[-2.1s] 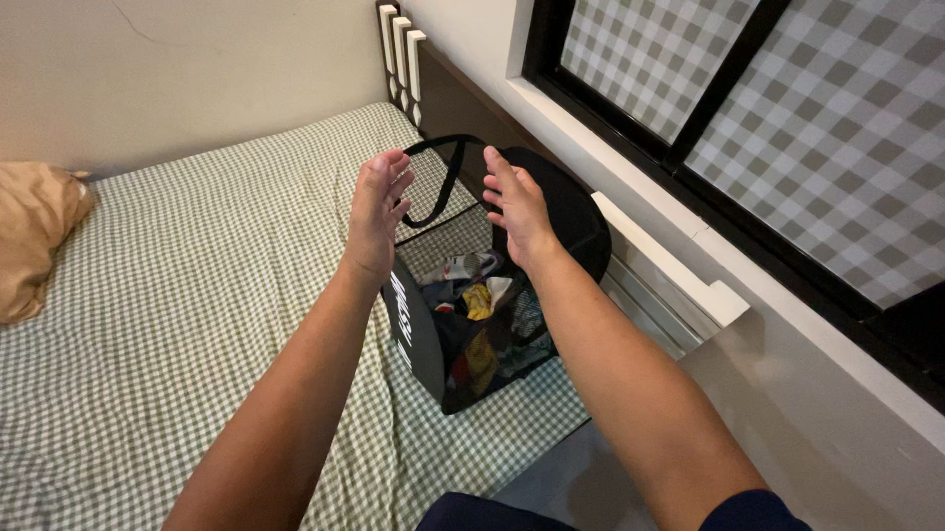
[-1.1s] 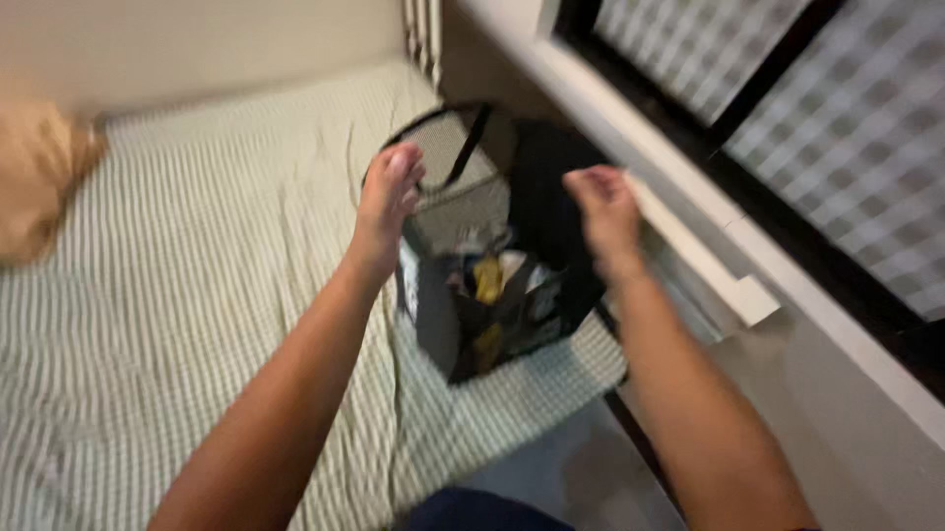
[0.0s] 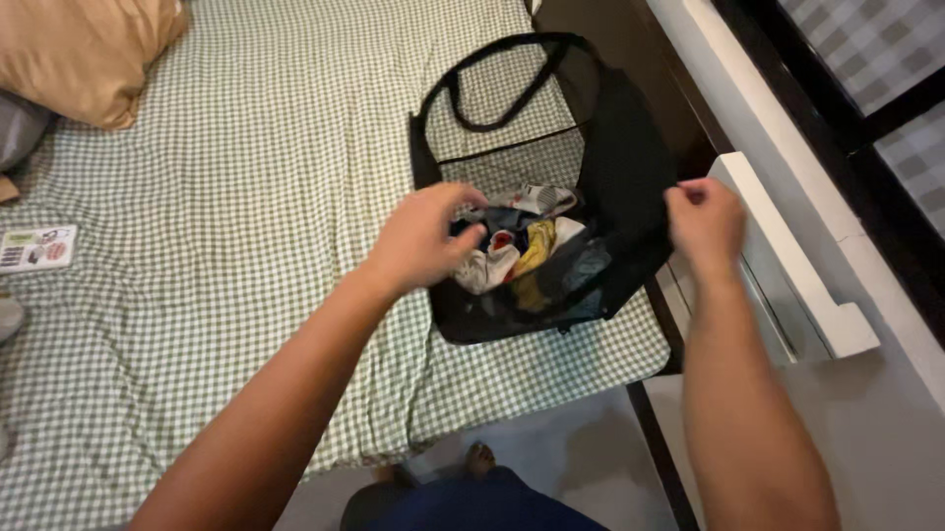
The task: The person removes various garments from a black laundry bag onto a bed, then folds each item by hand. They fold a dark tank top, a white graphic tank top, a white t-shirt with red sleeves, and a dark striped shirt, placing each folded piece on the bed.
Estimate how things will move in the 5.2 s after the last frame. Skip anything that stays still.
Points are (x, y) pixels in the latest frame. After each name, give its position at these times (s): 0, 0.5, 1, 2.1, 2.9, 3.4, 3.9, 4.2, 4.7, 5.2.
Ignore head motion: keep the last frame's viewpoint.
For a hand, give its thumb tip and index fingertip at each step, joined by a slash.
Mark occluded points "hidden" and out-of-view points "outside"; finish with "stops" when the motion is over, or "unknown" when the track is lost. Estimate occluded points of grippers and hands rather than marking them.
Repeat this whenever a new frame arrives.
black mesh laundry bag: (539, 192) (537, 235) stops
bunch of yellow, gray and striped clothes: (529, 236) (529, 236) (515, 247) (526, 189) (204, 222) (203, 237) (291, 311) stops
bunch of white, red and green patterned clothes: (583, 270) (583, 270) (583, 270) (583, 270) (583, 270) (583, 270) (583, 270) (583, 270) (583, 270) (569, 294)
left hand: (479, 236)/(476, 208) (521, 197)/(527, 168) (509, 176)/(491, 133) (525, 188)/(489, 84) (197, 244)/(105, 166) (186, 252)/(85, 190) (229, 241)/(178, 191) (389, 208)/(382, 172) (553, 262)/(558, 228) (549, 223)/(544, 209)
right hand: (671, 188)/(682, 185) (576, 196)/(570, 142) (535, 268)/(507, 203) (523, 173)/(521, 136) (132, 217)/(126, 163) (140, 227)/(133, 182) (299, 230)/(285, 179) (523, 190)/(525, 180) (562, 294)/(549, 274) (580, 320)/(551, 291)

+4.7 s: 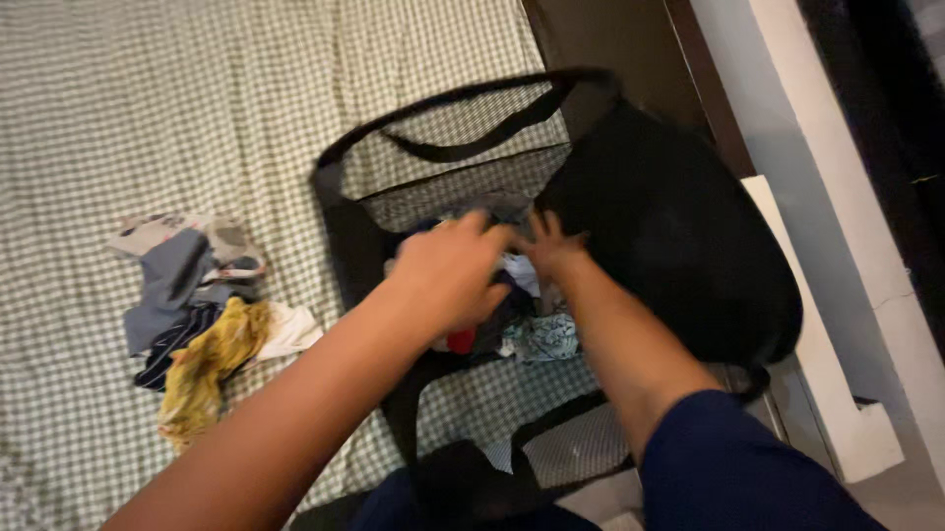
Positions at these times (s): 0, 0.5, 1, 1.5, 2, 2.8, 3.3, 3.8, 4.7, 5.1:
bunch of white, red and green patterned clothes: (534, 302) (527, 274) (530, 309) (646, 268) (95, 287) (245, 287) stops
bunch of blue, cream and red-and-white clothes: hidden hidden hidden hidden hidden hidden (445, 375) (480, 308) (519, 292) (574, 323)
left hand: (495, 289)/(501, 239) (485, 252)/(479, 225) (527, 228)/(518, 205) (600, 382)/(577, 125) (12, 475)/outside (131, 341)/(109, 287) (465, 265)/(481, 236) (433, 304)/(442, 246) (495, 234)/(485, 189) (544, 431)/(396, 205)
right hand: (522, 262)/(507, 237) (543, 287)/(510, 254) (522, 301)/(511, 283) (759, 289)/(688, 186) (53, 378)/outside (293, 220)/(291, 144) (538, 279)/(513, 219) (460, 326)/(471, 241) (523, 286)/(514, 263) (593, 294)/(552, 178)

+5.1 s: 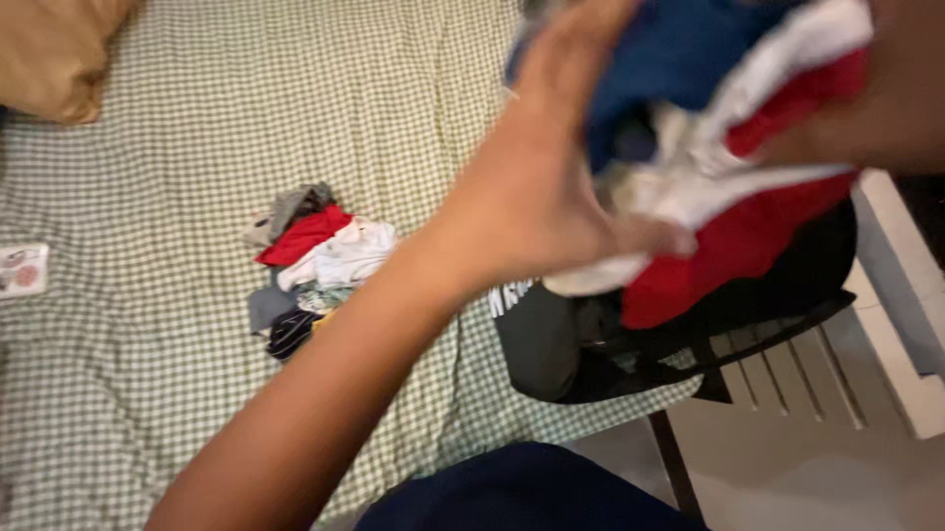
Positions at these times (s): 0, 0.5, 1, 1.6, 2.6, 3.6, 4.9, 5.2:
bunch of blue, cream and red-and-white clothes: (701, 155) (316, 191) (364, 210) stops
white garment: hidden hidden hidden (528, 296) (367, 206) (341, 307) stops
dark gray tank top: hidden hidden hidden hidden hidden hidden (376, 218) (327, 228)
left hand: (671, 249)/(625, 18) (291, 239)/(220, 146) (343, 207)/(324, 159) (548, 215)/(558, 177) (314, 266)/(283, 182) (633, 287)/(654, 217) (346, 284)/(315, 198) (340, 276)/(321, 214)
right hand: (700, 165)/(672, 74) (292, 225)/(260, 147) (573, 165)/(570, 168) (506, 301)/(502, 276) (338, 263)/(305, 197) (583, 304)/(585, 280) (455, 265)/(456, 163) (529, 232)/(563, 191)

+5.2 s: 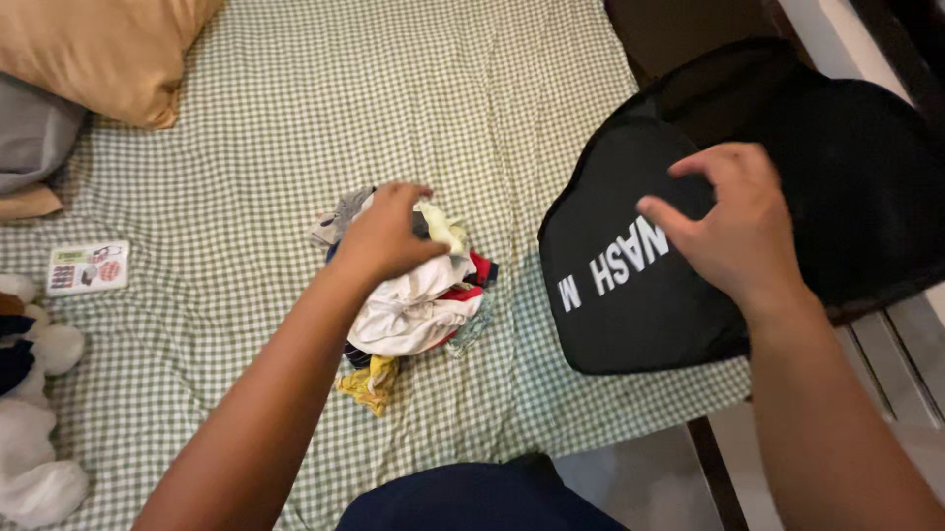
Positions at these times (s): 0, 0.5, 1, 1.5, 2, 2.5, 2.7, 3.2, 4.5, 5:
black mesh laundry bag: (709, 214) (757, 258) (832, 341) (865, 393) (880, 500) (785, 480) stops
bunch of yellow, gray and striped clothes: (369, 379) (369, 379) (369, 379) (369, 379) (369, 379) (369, 379) (369, 379) (369, 379) (360, 382) (521, 365)
bunch of white, red and green patterned clothes: (472, 295) (472, 295) (472, 295) (472, 295) (472, 295) (472, 295) (472, 295) (472, 295) (404, 260) (584, 281)
bunch of blue, cream and red-and-white clothes: (436, 258) (436, 258) (436, 258) (436, 258) (436, 258) (436, 258) (436, 258) (436, 258) (379, 238) (581, 240)
white garment: (406, 307) (406, 307) (406, 307) (406, 307) (406, 307) (406, 307) (406, 307) (406, 307) (402, 310) (585, 333)
dark gray tank top: (413, 226) (413, 226) (413, 226) (413, 226) (413, 226) (413, 226) (413, 226) (413, 226) (386, 210) (619, 251)
left hand: (443, 250)/(427, 193) (521, 229)/(511, 180) (815, 374)/(800, 299) outside/(833, 474) outside (826, 479)/(821, 430) (846, 407)/(816, 352) (537, 297)/(514, 271) (392, 258)/(384, 258) (590, 297)/(580, 265)
right hand: (646, 204)/(682, 166) (860, 243)/(859, 268) outside outside outside (812, 450)/(839, 454) (797, 390)/(850, 386) (549, 334)/(588, 285) (458, 222)/(479, 205) (667, 287)/(691, 270)

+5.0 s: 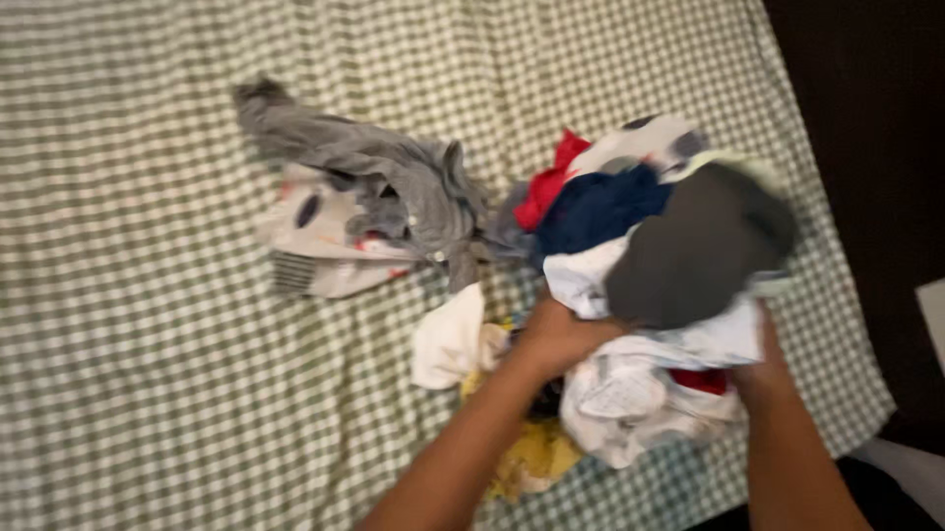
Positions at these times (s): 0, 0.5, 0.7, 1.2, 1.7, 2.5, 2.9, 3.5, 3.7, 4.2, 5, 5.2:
bunch of yellow, gray and striped clothes: (524, 428) (538, 411) stops
bunch of white, red and green patterned clothes: (635, 295) (703, 350) stops
bunch of blue, cream and red-and-white clothes: (628, 221) (662, 275) stops
white garment: (635, 383) (641, 355) stops
dark gray tank top: (701, 243) (699, 194) (703, 225) (746, 290) (746, 290) (729, 302) (507, 448) (267, 491) (242, 424) outside hidden outside
light gray garment: (384, 174) (459, 214) (544, 227) (485, 338) stops
left hand: (649, 329)/(621, 262) (512, 232)/(484, 184) (592, 264)/(564, 217) (558, 380)/(525, 316) (511, 432)/(478, 376) (529, 447)/(495, 383) outside (208, 425)/(179, 388) (206, 446)/(188, 419) outside unknown
right hand: (750, 286)/(782, 255) (669, 224)/(720, 178) (663, 278)/(716, 230) (660, 326)/(747, 291) (555, 327)/(608, 278) (722, 313)/(735, 284) (579, 464)/(596, 432) (275, 447)/(287, 406) (284, 452)/(291, 413) outside unknown

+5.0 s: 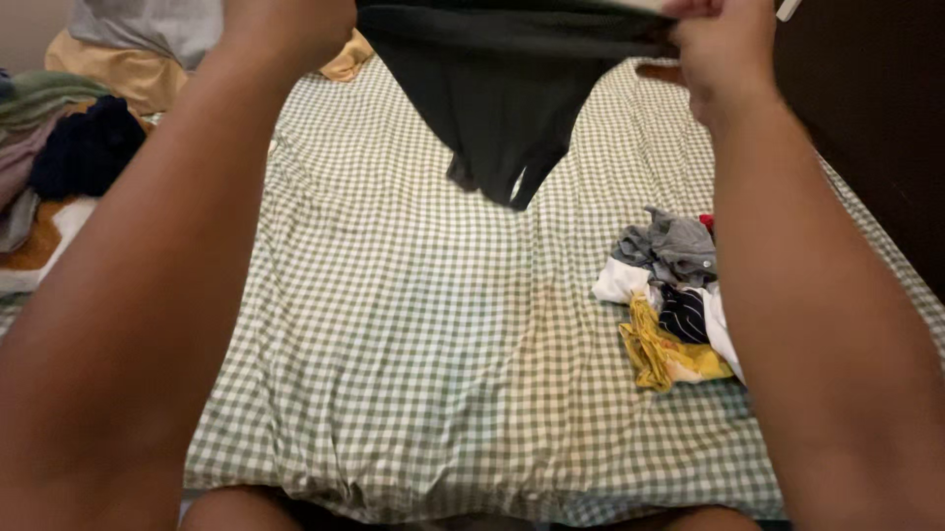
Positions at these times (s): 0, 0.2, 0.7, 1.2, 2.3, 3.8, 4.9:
dark gray tank top: (505, 81) (511, 165) (491, 300) (501, 298) (474, 295) (487, 99) (488, 102)
left hand: (342, 16)/(343, 26) (388, 157)/(390, 147) (409, 382)/(415, 361) (471, 253)/(465, 232) (426, 362)/(424, 352) (327, 39)/(352, 52) (333, 106)/(356, 99)
right hand: (667, 37)/(662, 27) (616, 142)/(598, 133) (573, 352)/(549, 342) (534, 302)/(566, 267) (547, 347)/(549, 331) (618, 117)/(615, 106) (633, 92)/(623, 79)

